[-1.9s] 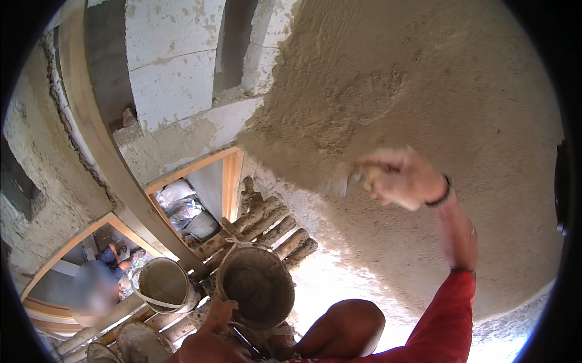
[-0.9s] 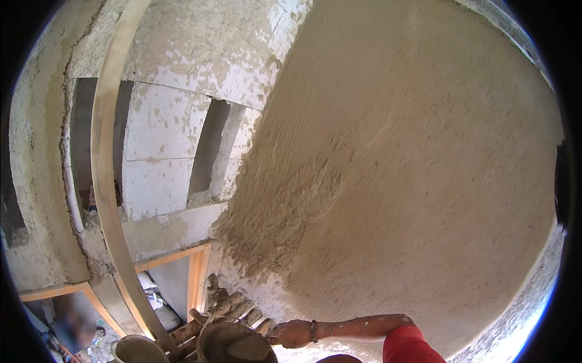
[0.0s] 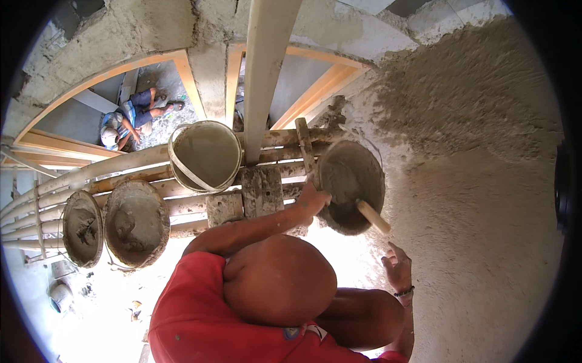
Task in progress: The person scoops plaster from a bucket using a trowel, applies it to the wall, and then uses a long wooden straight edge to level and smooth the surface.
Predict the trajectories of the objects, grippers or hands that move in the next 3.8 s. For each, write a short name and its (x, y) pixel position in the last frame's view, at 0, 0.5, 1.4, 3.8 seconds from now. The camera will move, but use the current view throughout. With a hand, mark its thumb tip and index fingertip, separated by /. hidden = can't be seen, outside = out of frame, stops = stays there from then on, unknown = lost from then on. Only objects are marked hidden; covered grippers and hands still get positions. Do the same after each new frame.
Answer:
dark plaster bucket: (349, 187) (352, 135) (333, 145) (284, 132)
long wooden straight edge: (266, 50) (266, 50) (266, 50) (465, 241)
left hand: (329, 196)/(328, 178) (337, 150)/(334, 141) (313, 165)/(311, 147) (269, 150)/(267, 151)
right hand: (384, 259)/(390, 243) (360, 262)/(364, 246) (345, 251)/(347, 234) unknown

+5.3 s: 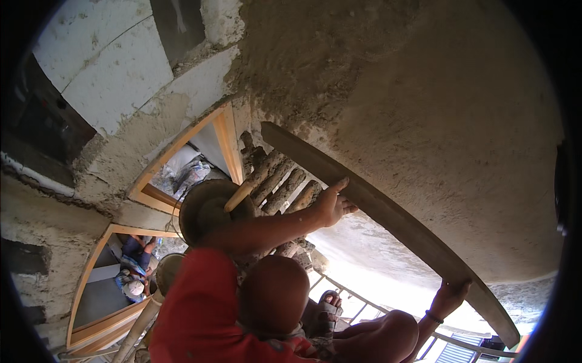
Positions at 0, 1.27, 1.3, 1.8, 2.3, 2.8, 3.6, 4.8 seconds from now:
long wooden straight edge: (400, 222) (367, 188) (367, 187) (382, 171) (393, 155) (420, 135) (484, 123) (393, 158)
left hand: (345, 177)/(355, 184) (318, 145)/(315, 146) (318, 142)/(313, 143) (322, 125)/(317, 127) (335, 103)/(329, 108) (366, 66)/(345, 74) (462, 44)/(426, 39) (307, 205)/(332, 189)
right hand: (459, 277)/(464, 271) (421, 221)/(414, 215) (421, 219)/(415, 214) (440, 211)/(433, 206) (460, 207)/(454, 201) (485, 201)/(478, 192) (525, 208)/(519, 197) unknown

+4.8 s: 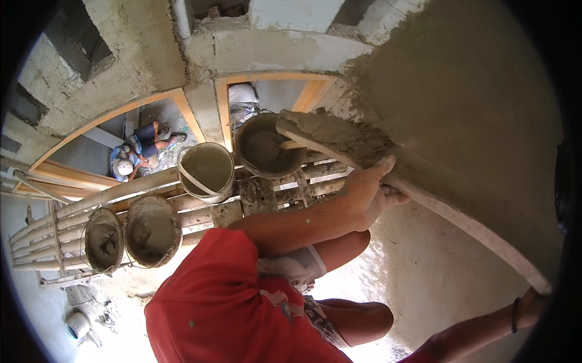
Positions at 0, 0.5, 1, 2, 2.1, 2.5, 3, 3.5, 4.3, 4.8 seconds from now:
long wooden straight edge: (423, 192) (398, 123) (431, 206) (398, 237) (403, 232) (417, 217) (431, 210) (419, 217) (438, 211) (456, 206)
left hand: (388, 156)/(400, 162) (317, 133)/(343, 141) (384, 172)/(401, 187) (370, 179)/(368, 176) (377, 177)/(373, 174) (397, 154)/(383, 151) (405, 140)/(395, 137) (395, 152)/(385, 151) (409, 140)/(398, 140) (427, 131)/(416, 128)

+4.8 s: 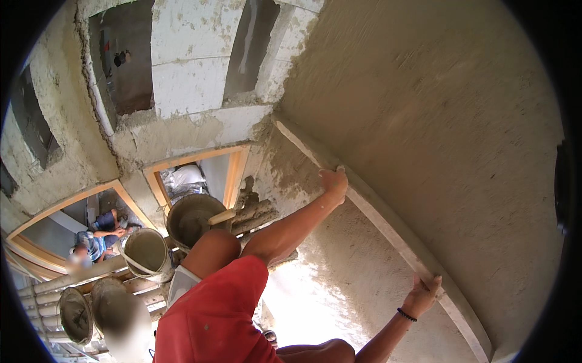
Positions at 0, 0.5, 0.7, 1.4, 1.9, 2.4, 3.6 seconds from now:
long wooden straight edge: (393, 227) (396, 222) (395, 220) (389, 232) (401, 228) (408, 222) (506, 164)
left hand: (340, 167)/(330, 169) (350, 165)/(334, 168) (351, 167)/(337, 170) (347, 171)/(332, 171) (354, 167)/(340, 166) (361, 155)/(345, 156) (468, 85)/(438, 75)
right hand: (434, 277)/(435, 273) (425, 287)/(420, 289) (444, 297)/(459, 292) (433, 302)/(443, 288) (442, 305)/(449, 293) (452, 298)/(460, 284) (527, 288)/(539, 270)

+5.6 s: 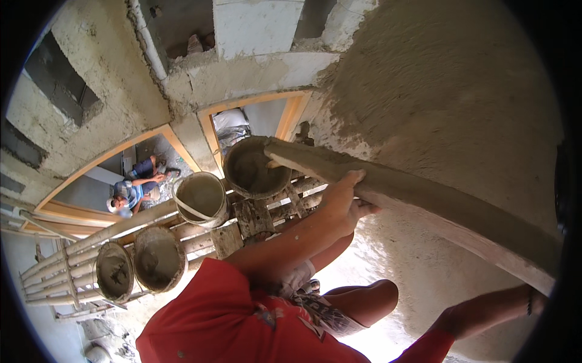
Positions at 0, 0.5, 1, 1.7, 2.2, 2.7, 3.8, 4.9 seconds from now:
wooden-handled trowel: (272, 164) (272, 164) (272, 164) (268, 175) (301, 159) (352, 108) (285, 170) (299, 178)
long wooden straight edge: (418, 200) (407, 130) (357, 16) (224, 21) (259, 4) (272, 19) (243, 11) (447, 249)
left hand: (360, 169)/(366, 172) (353, 155)/(328, 97) (369, 54)/outside (244, 20)/outside (279, 23)/outside (293, 24)/outside outside (456, 265)/(471, 235)

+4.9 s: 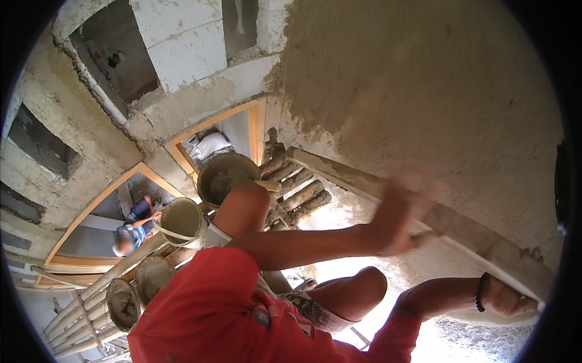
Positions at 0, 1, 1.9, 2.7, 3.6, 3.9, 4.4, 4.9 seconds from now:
long wooden straight edge: (427, 216) (392, 207) (426, 161) (423, 152) (427, 154) (447, 138) (486, 94) (477, 122)
left hand: (434, 231)/(437, 192) (344, 159)/(344, 161) (369, 89)/(362, 94) (367, 81)/(358, 86) (366, 80)/(352, 87) (384, 61)/(365, 71) (422, 7)/(399, 12) (405, 31)/(385, 38)
right hand: (534, 299)/(543, 268) (444, 264)/(441, 261) (472, 246)/(471, 239) (479, 240)/(474, 232) (479, 259)/(490, 250) (499, 260)/(510, 249) (530, 260)/(543, 250) (524, 255)/(537, 241)

